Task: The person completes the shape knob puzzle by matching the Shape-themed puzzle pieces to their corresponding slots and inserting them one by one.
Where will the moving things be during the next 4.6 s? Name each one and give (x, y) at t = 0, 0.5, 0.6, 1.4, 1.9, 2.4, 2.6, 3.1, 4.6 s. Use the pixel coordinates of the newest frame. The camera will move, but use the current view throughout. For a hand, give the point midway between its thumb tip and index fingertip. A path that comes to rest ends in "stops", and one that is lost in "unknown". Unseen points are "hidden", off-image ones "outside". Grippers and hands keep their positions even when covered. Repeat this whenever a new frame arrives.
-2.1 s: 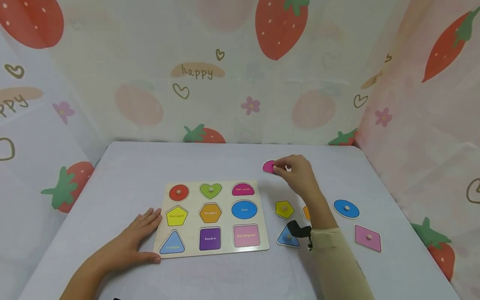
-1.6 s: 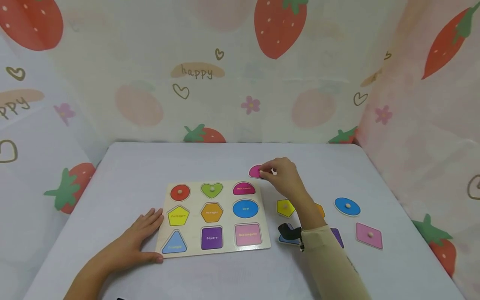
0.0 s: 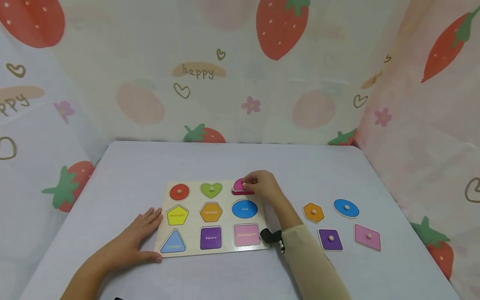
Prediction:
right hand: (240, 181) (239, 183) (239, 184) (239, 184) (239, 185) (239, 184) (240, 183) (241, 177) (274, 195)

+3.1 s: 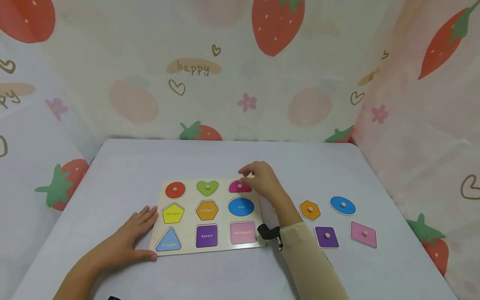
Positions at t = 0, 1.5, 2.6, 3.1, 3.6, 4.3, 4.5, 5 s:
yellow pentagon puzzle piece: (277, 208) (277, 208) (281, 206) (280, 205) (275, 201) (244, 196) (235, 196) (215, 196)
right hand: (237, 175) (270, 193) (274, 201) (274, 201) (269, 197) (241, 192) (233, 191) (214, 191)

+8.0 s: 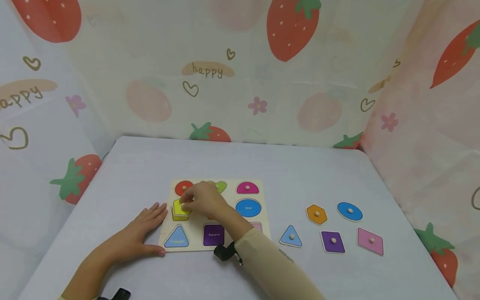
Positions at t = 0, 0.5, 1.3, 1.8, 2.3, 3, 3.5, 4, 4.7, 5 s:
right hand: (183, 201) (181, 206) (180, 205) (181, 205) (188, 203) (206, 204) (223, 205) (243, 205) (274, 203) (287, 201)

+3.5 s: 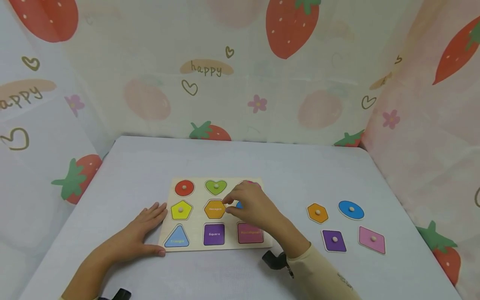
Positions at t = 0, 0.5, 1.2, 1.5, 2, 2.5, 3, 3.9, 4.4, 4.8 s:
orange hexagon puzzle piece: (318, 213) (318, 213) (318, 213) (318, 213) (318, 213) (318, 213) (318, 212) (318, 212) (316, 212) (304, 203)
right hand: (224, 204) (243, 204) (274, 202) (288, 200) (302, 197) (312, 201) (311, 205) (309, 208) (307, 206) (297, 200)

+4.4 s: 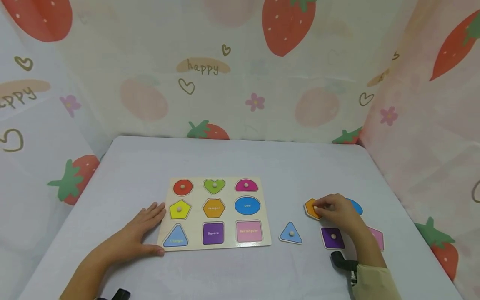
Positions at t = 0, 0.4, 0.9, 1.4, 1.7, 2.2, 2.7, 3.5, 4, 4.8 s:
orange hexagon puzzle piece: (315, 209) (303, 201) (279, 194) (251, 194) (236, 194) (218, 197) (215, 203) (213, 208) stops
right hand: (306, 203) (295, 198) (273, 192) (247, 191) (233, 192) (217, 195) (213, 200) (210, 205) stops

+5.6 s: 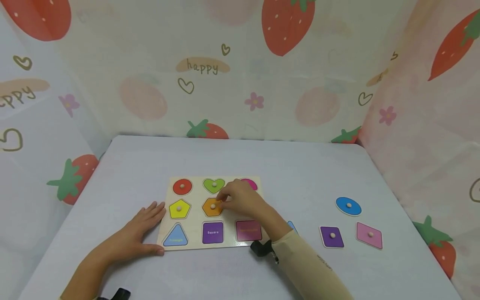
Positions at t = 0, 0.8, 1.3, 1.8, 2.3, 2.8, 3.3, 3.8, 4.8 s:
right hand: (217, 201) (236, 197) (257, 197) (286, 190) (301, 188) (317, 185) (330, 187) (336, 194) (337, 201)

